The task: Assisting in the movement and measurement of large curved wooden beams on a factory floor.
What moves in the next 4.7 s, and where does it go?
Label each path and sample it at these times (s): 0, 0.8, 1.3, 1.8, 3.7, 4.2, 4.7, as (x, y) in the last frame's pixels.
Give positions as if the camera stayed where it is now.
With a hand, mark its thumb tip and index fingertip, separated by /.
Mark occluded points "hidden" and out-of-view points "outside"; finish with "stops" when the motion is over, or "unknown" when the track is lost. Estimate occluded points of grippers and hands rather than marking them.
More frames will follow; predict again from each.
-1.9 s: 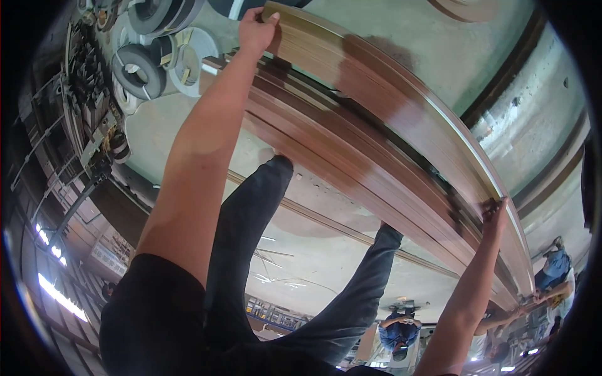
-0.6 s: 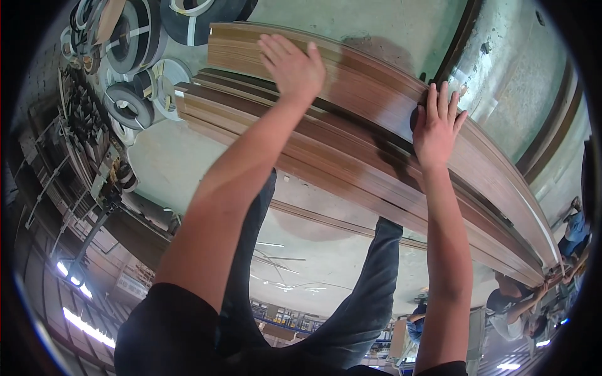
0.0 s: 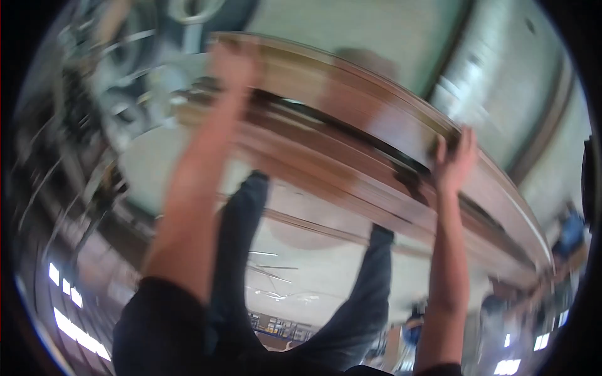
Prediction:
long wide wood-grain beam: (390, 111) (386, 112) (351, 91) (351, 93) (399, 122) (369, 103) (353, 96)
left hand: (249, 49)/(227, 46) (212, 43)/(210, 47) (222, 37)/(220, 38) (223, 37)/(223, 38) unknown
right hand: (439, 138)/(461, 123) (459, 153)/(463, 140) (459, 145)/(466, 142) (458, 144)/(467, 140) (266, 77)/(264, 52) (293, 88)/(281, 57) unknown

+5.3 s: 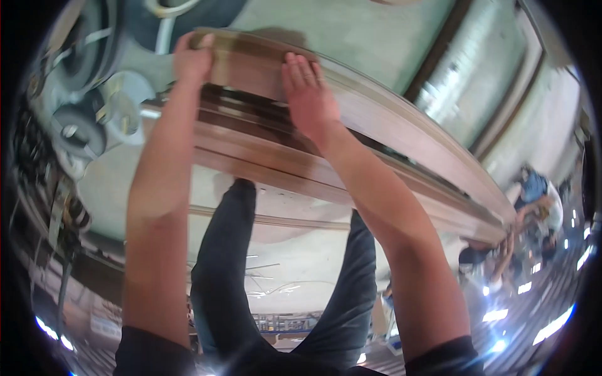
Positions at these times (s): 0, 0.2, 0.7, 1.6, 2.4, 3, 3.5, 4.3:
long wide wood-grain beam: (376, 113) (374, 113) (388, 120) (404, 128) (421, 139) (419, 137) (431, 144) (437, 149)
left hand: (211, 37)/(193, 34) (201, 35)/(182, 32) (230, 43)/(202, 41) (254, 50)/(213, 42) (242, 48)/(201, 38) (245, 52)/(212, 40) (364, 89)/(313, 70) (371, 98)/(321, 72)
right hand: (295, 92)/(286, 64) (291, 99)/(287, 69) (278, 94)/(277, 66) (331, 116)/(328, 88) (398, 113)/(435, 137) (393, 110)/(431, 134) (394, 110)/(430, 132) (425, 155)/(451, 153)

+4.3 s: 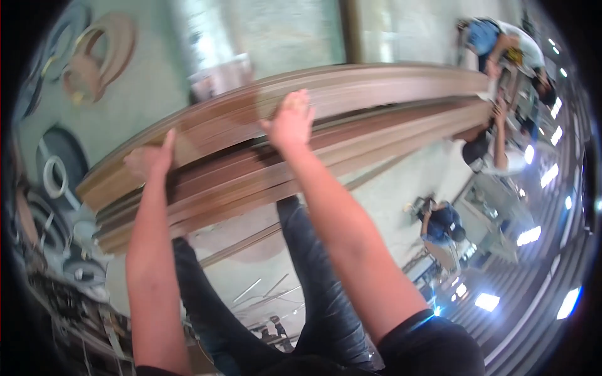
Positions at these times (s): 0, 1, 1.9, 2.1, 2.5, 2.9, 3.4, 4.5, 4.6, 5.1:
long wide wood-grain beam: (273, 103) (341, 82) (304, 95) (281, 99) (224, 117) (219, 116) (241, 115) (304, 88) stops
left hand: (173, 132)/(136, 152) (248, 111)/(210, 105) (263, 129)/(233, 104) (264, 126)/(235, 104) (194, 153)/(175, 131) (185, 160)/(168, 138) (187, 161)/(165, 140) (178, 153)/(149, 130) stops
right hand: (263, 121)/(296, 91) (300, 109)/(320, 83) (314, 115)/(328, 86) (328, 111)/(337, 82) (309, 104)/(323, 84) (304, 103)/(325, 79) (297, 118)/(310, 90) unknown

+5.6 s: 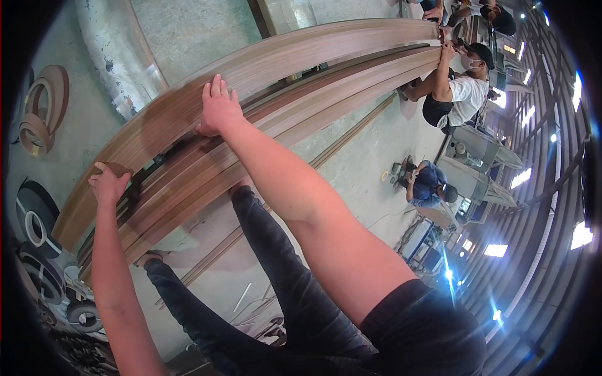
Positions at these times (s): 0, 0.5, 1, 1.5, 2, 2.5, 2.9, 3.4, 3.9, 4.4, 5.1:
long wide wood-grain beam: (226, 80) (221, 83) (221, 81) (222, 79) (223, 79) (222, 80) (221, 80) (221, 80) (221, 81) (190, 83) (307, 24)

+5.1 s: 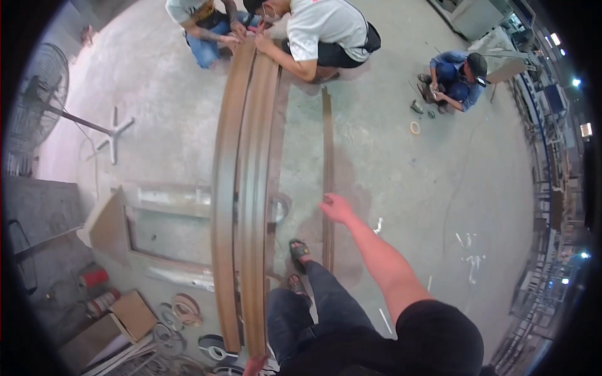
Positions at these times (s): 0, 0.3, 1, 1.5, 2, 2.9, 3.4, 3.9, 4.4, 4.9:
left hand: (261, 352)/(261, 349) (238, 337)/(239, 341) (219, 249)/(217, 258) (253, 131)/(244, 138) (267, 103)/(251, 102) (279, 95)/(256, 106) (284, 101)/(261, 108) (282, 91)/(263, 102) (281, 94)/(262, 103) (284, 100)/(260, 109)
right hand: (321, 206)/(328, 197) (319, 232)/(324, 224) (305, 140)/(309, 136) (310, 94)/(312, 96) (317, 90)/(319, 91) (277, 74)/(277, 74) (260, 83)/(267, 82) stops

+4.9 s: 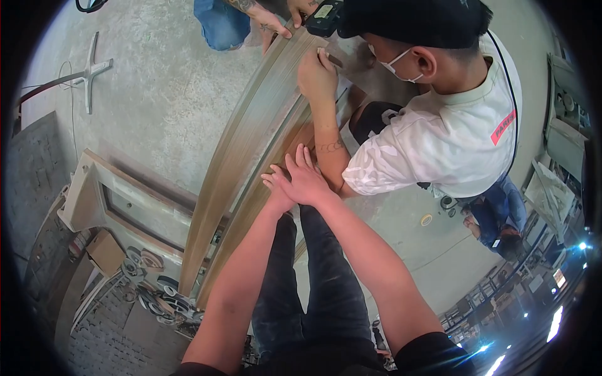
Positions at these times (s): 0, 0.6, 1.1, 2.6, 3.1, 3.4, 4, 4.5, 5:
left hand: (307, 184)/(272, 165) (310, 183)/(274, 161) (290, 192)/(263, 171) (302, 137)/(281, 123) unknown
right hand: (275, 176)/(292, 154) (290, 125)/(291, 116) (370, 244)/(376, 246) (349, 69)/(356, 69) (336, 142)/(344, 140) (329, 170)/(334, 167) (340, 76)/(339, 84) (350, 86)/(344, 91) (328, 50)/(328, 42)

